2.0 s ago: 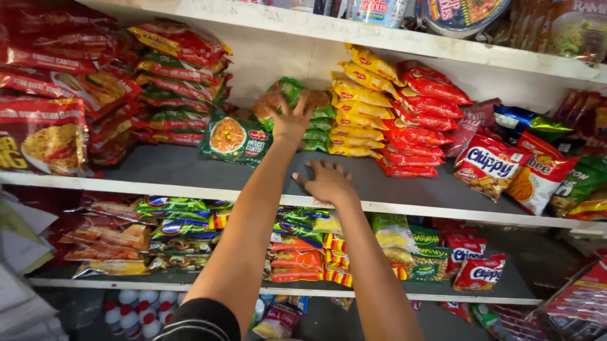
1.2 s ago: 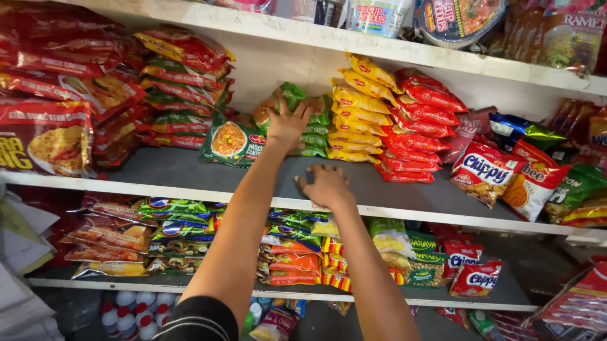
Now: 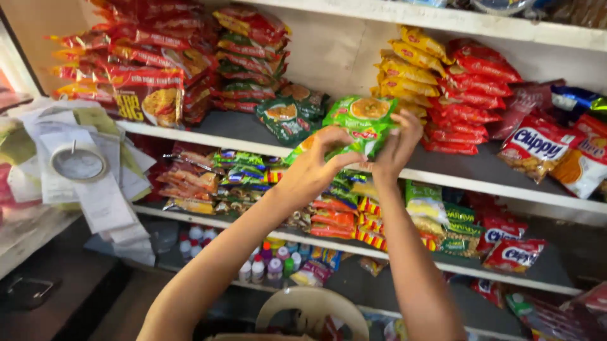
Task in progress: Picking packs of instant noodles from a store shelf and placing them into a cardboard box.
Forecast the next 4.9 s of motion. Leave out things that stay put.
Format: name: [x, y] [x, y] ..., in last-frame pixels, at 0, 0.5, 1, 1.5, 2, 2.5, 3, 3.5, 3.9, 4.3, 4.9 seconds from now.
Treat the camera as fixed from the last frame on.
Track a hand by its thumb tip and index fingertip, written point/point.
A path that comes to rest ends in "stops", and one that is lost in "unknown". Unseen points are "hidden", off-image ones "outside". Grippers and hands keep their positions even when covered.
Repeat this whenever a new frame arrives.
light green noodle pack: [360, 118] [316, 280] outside outside outside outside stops
light green noodle pack: [364, 131] [366, 134] [366, 134] [366, 134] [366, 134] [366, 134] [366, 134] [361, 121] [359, 126] [364, 130] [342, 281]
left hand: [343, 167]/[360, 160] [313, 325]/[329, 312] outside outside outside [310, 287]/[319, 260] [347, 171]/[353, 144] [350, 146]/[341, 116] [350, 155]/[338, 130] [355, 147]/[338, 129] [320, 273]/[312, 257]
right hand: [390, 130]/[394, 119] [331, 286]/[327, 275] outside outside outside [329, 286]/[321, 253] [365, 164]/[365, 156] [391, 134]/[403, 133] [386, 135]/[387, 138] [389, 141]/[391, 142] [360, 280]/[358, 264]

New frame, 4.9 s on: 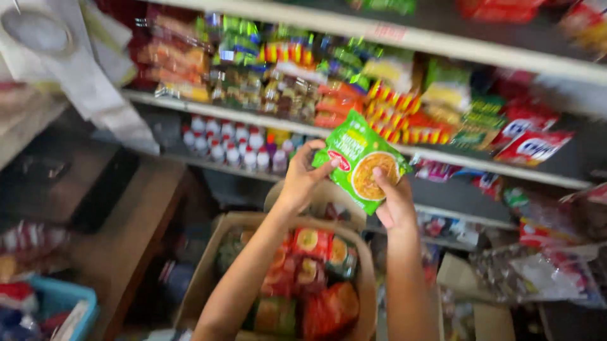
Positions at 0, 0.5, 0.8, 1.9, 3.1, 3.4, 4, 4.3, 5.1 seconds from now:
light green noodle pack: [362, 163] [304, 274] [297, 272] [268, 287] [268, 287] [268, 287] [268, 287] [268, 287] hidden
light green noodle pack: [384, 4] hidden hidden hidden outside outside [361, 75] [323, 204] [295, 283]
left hand: [334, 161]/[325, 145] [287, 276]/[289, 265] [283, 283]/[282, 280] [310, 210]/[312, 180] [339, 22]/outside [340, 27]/[328, 0] [329, 80]/[321, 60] [298, 205]/[299, 191] [280, 281]/[279, 268]
right hand: [378, 169]/[376, 154] [310, 277]/[309, 264] [310, 279]/[311, 266] [317, 212]/[318, 180] [367, 49]/outside [374, 48]/[382, 7] [398, 110]/[400, 90] [357, 208]/[350, 200] [320, 288]/[320, 279]

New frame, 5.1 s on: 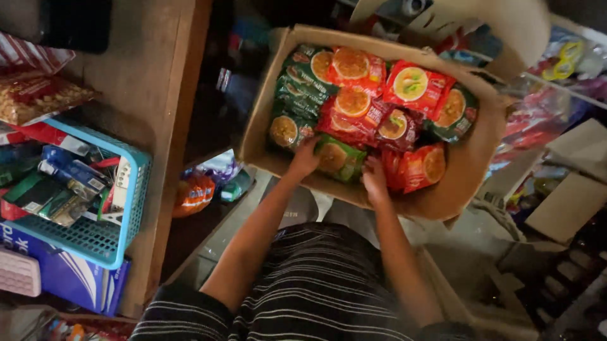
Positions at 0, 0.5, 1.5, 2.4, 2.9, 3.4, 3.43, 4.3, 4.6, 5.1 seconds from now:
light green noodle pack: [339, 158] [343, 155] hidden hidden hidden [293, 187] [293, 187] hidden hidden hidden
light green noodle pack: hidden hidden hidden hidden hidden [384, 103] [367, 112] [295, 137] [288, 220] [288, 220]
left hand: [324, 153]/[324, 140] [331, 161]/[338, 154] outside outside unknown
right hand: [365, 168]/[366, 159] [356, 166]/[351, 154] outside outside outside [395, 101]/[392, 81] [387, 112]/[385, 93] [341, 164]/[329, 147] [334, 153]/[329, 139] outside

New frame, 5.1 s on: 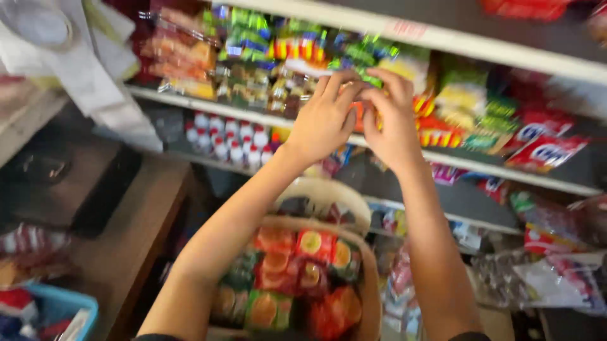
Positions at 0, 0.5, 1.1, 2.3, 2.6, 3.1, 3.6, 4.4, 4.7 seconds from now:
light green noodle pack: hidden outside outside [344, 168] [305, 239] [277, 255] [273, 255] hidden hidden
left hand: [353, 113]/[359, 88] [379, 17]/[377, 2] [377, 26]/[387, 15] [323, 203]/[340, 197] [283, 257]/[282, 241] [273, 267]/[256, 244] [272, 265]/[270, 247] [318, 43]/[318, 9] [328, 7]/outside
right hand: [367, 111]/[363, 99] [396, 20]/[402, 10] [386, 27]/[392, 17] [368, 171]/[350, 157] [319, 243]/[315, 229] [293, 267]/[298, 247] [297, 270]/[283, 254] [343, 31]/[332, 10] [350, 29]/[352, 17]

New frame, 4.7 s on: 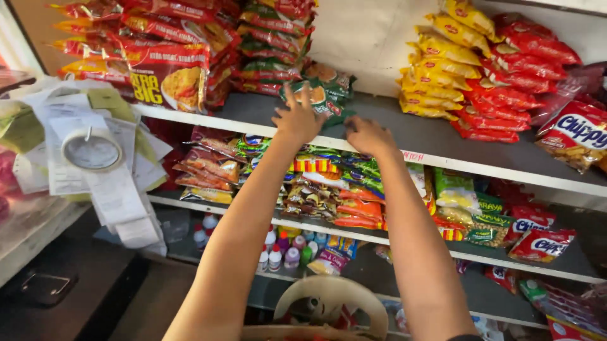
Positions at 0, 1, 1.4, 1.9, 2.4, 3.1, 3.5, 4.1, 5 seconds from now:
dark green noodle pack: [319, 101] [317, 116] [345, 138] [287, 312] outside outside outside hidden hidden
dark green noodle pack: [329, 77] [329, 77] [329, 77] [329, 77] [329, 77] [329, 77] [329, 77] [329, 77] [325, 104]
dark green noodle pack: hidden hidden hidden hidden hidden hidden hidden [320, 99] [309, 117]
left hand: [329, 114]/[305, 82] [300, 106]/[290, 102] [305, 127]/[299, 111] [260, 298]/[258, 294] outside/[244, 326] outside/[271, 315] [289, 238]/[288, 209] [316, 129]/[314, 120] [335, 139]/[338, 131]
right hand: [347, 129]/[348, 120] [343, 125]/[353, 124] [388, 143]/[391, 141] [314, 300]/[315, 296] outside/[271, 330] [278, 339]/[272, 315] [296, 240]/[290, 211] [339, 139]/[336, 126] [364, 109]/[386, 91]

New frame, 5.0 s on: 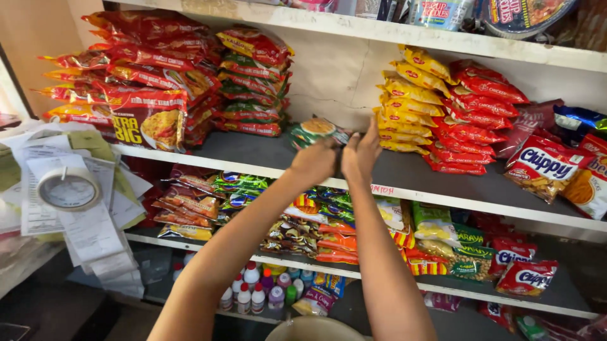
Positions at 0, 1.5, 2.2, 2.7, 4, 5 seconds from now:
dark green noodle pack: [320, 131] outside outside outside hidden hidden
dark green noodle pack: [305, 144] hidden hidden hidden [335, 147] [308, 139]
left hand: [331, 164]/[333, 156] [250, 323]/[261, 318] outside outside [319, 144]/[300, 120] [297, 142]/[291, 128]
right hand: [356, 136]/[375, 119] [287, 337]/[282, 331] outside/[277, 338] outside [363, 154]/[372, 143] [365, 164]/[368, 153]

